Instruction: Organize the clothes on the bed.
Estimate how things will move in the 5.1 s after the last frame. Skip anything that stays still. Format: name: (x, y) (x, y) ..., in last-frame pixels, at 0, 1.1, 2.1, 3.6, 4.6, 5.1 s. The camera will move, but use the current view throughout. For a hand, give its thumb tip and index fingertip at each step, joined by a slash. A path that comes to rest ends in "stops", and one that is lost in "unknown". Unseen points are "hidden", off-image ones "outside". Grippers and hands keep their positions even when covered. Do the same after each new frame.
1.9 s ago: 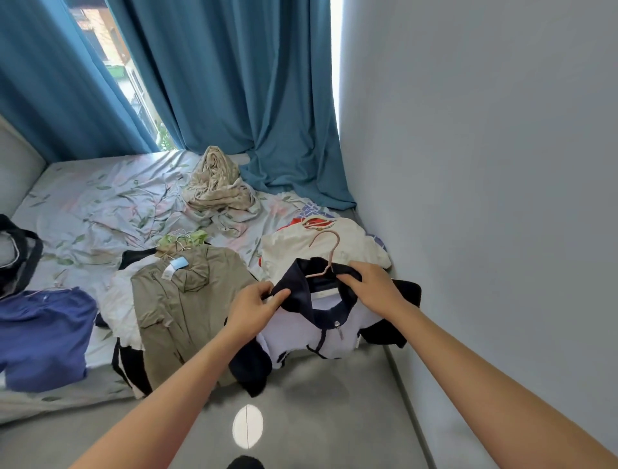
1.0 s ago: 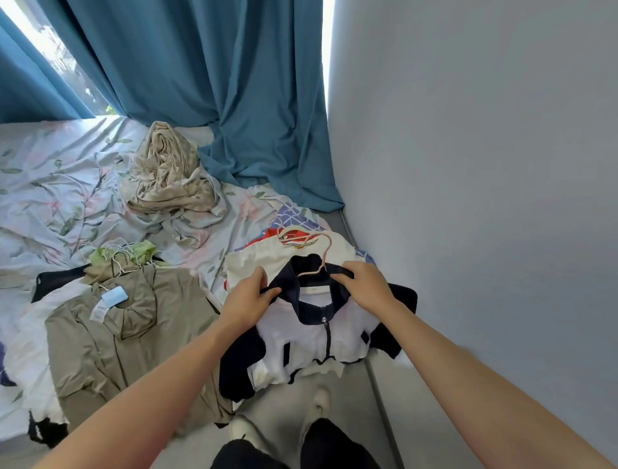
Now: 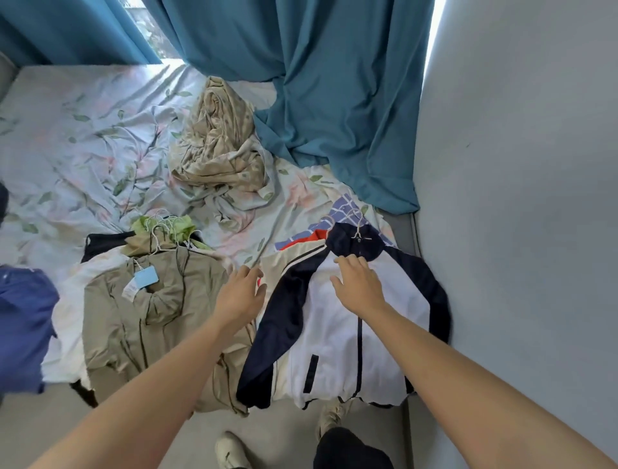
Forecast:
khaki hooded jacket on hanger: (159, 324) (177, 330) (108, 398) outside outside outside
left hand: (263, 284)/(259, 277) (114, 276)/(115, 271) (42, 353)/(39, 358) outside outside outside
right hand: (334, 275)/(338, 263) (187, 270)/(195, 249) (98, 342)/(118, 336) outside outside outside

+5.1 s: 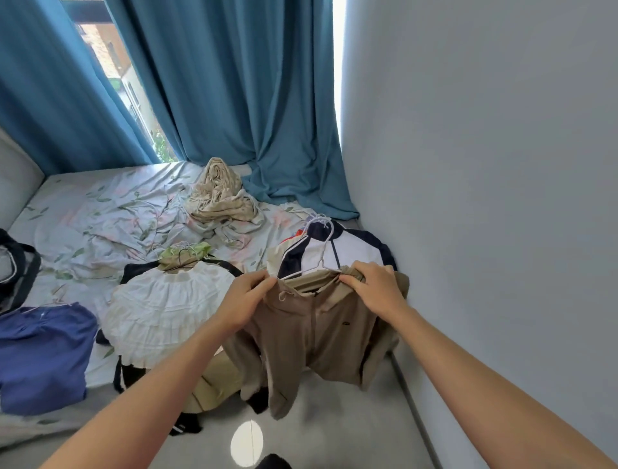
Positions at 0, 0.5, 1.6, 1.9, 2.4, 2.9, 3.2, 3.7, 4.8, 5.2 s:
khaki hooded jacket on hanger: (314, 334) (361, 317) (340, 244) (338, 250) (328, 259) (323, 282) (332, 290) (332, 262) stops
left hand: (275, 278)/(264, 297) (307, 273)/(295, 287) (304, 219)/(301, 222) (303, 227)/(302, 223) (287, 242)/(284, 239) (281, 266)/(280, 262) (309, 279)/(305, 278) (301, 225)/(300, 232) (247, 254)/(243, 250) (166, 284)/(159, 278)
right hand: (341, 273)/(352, 282) (371, 258)/(382, 265) (345, 209)/(353, 213) (340, 217)/(345, 218) (318, 236)/(318, 230) (335, 262)/(333, 251) (345, 268)/(343, 260) (339, 220)/(342, 215) (263, 248)/(263, 240) (202, 274)/(205, 268)

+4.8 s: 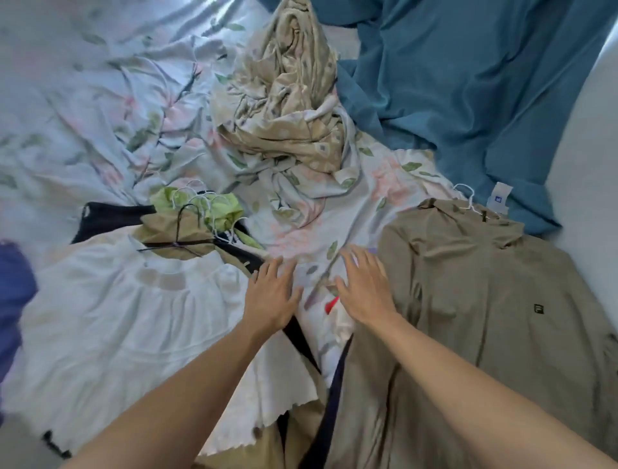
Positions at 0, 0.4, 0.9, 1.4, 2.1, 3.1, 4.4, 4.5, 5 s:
white ruffled skirt on hanger: (154, 338) (154, 338) (154, 353) (99, 425) hidden hidden outside outside outside
left hand: (301, 283)/(294, 260) (130, 288)/(123, 264) (106, 286)/(99, 267) (38, 329)/(30, 346) unknown
right hand: (338, 276)/(344, 252) (201, 291)/(212, 272) (192, 284)/(208, 275) (153, 335)/(201, 348) unknown

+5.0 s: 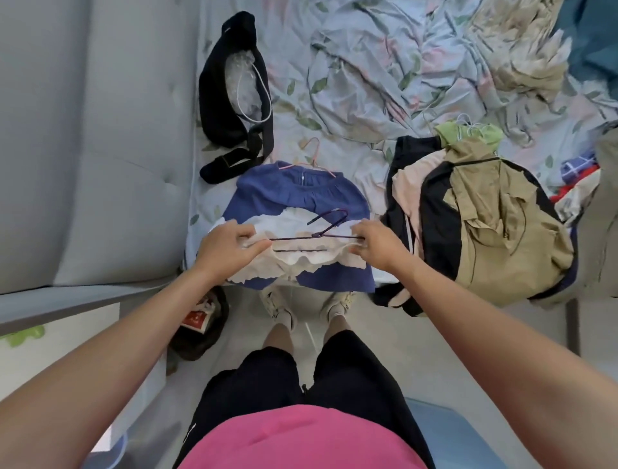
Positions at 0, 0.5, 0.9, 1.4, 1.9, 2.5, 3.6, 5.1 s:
white ruffled skirt on hanger: (295, 250) (299, 271) (303, 237) (304, 227) stops
tan and black jacket on hanger: (497, 227) (497, 227) (497, 227) (497, 227) (497, 227) (481, 218) outside outside
left hand: (269, 241)/(249, 249) (259, 229)/(242, 242) (266, 179)/(265, 173) (366, 178)/(366, 167) (459, 179)/(449, 166) (443, 183)/(442, 176) outside outside
right hand: (350, 252)/(357, 242) (340, 240)/(348, 234) (341, 182)/(346, 174) (418, 189)/(419, 180) (507, 190)/(509, 179) (507, 178)/(512, 168) outside outside

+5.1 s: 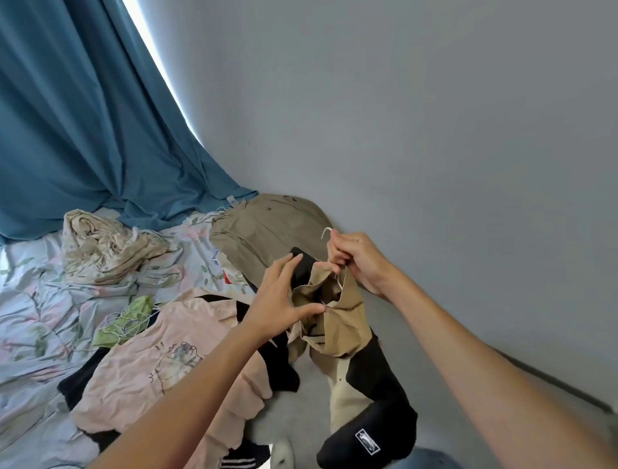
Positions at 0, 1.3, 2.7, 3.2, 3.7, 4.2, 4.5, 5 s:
tan and black jacket on hanger: (348, 363) (361, 245) (288, 238) (285, 260) (285, 244) stops
pink cartoon T-shirt on hanger: (169, 372) (169, 372) (169, 372) (169, 372) (169, 372) (169, 372) (169, 372) (186, 368)
left hand: (325, 305)/(300, 255) (365, 199)/(353, 214) (236, 170)/(234, 170) (247, 201)/(240, 201) (232, 221)/(223, 222) (204, 283)/(192, 288) (161, 331)/(149, 336) (140, 351)/(120, 349)
right hand: (329, 231)/(346, 259) (404, 201)/(398, 203) (266, 149)/(270, 153) (260, 180)/(255, 179) (245, 201)/(237, 202) (217, 246)/(210, 246) (194, 286)/(188, 284) (173, 312)/(170, 306)

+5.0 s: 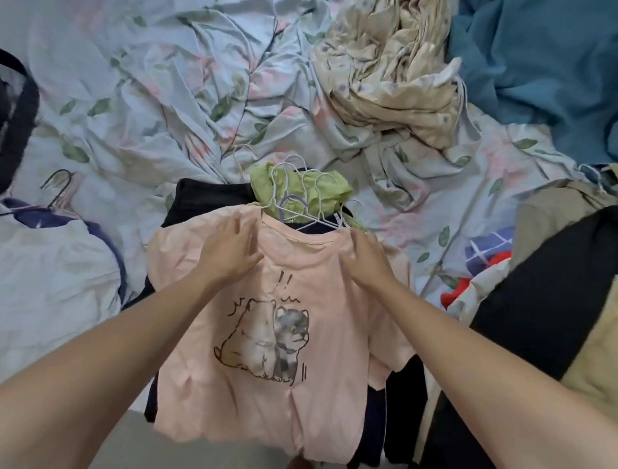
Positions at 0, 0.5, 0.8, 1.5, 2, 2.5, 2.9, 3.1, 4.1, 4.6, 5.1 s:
pink cartoon T-shirt on hanger: (275, 329) (275, 333) (275, 348) outside hidden outside outside outside (576, 357) stops
left hand: (261, 255)/(252, 221) (263, 233)/(255, 217) (265, 250)/(252, 262) unknown
right hand: (342, 255)/(350, 237) (351, 257)/(364, 270) (392, 281)/(391, 295) unknown

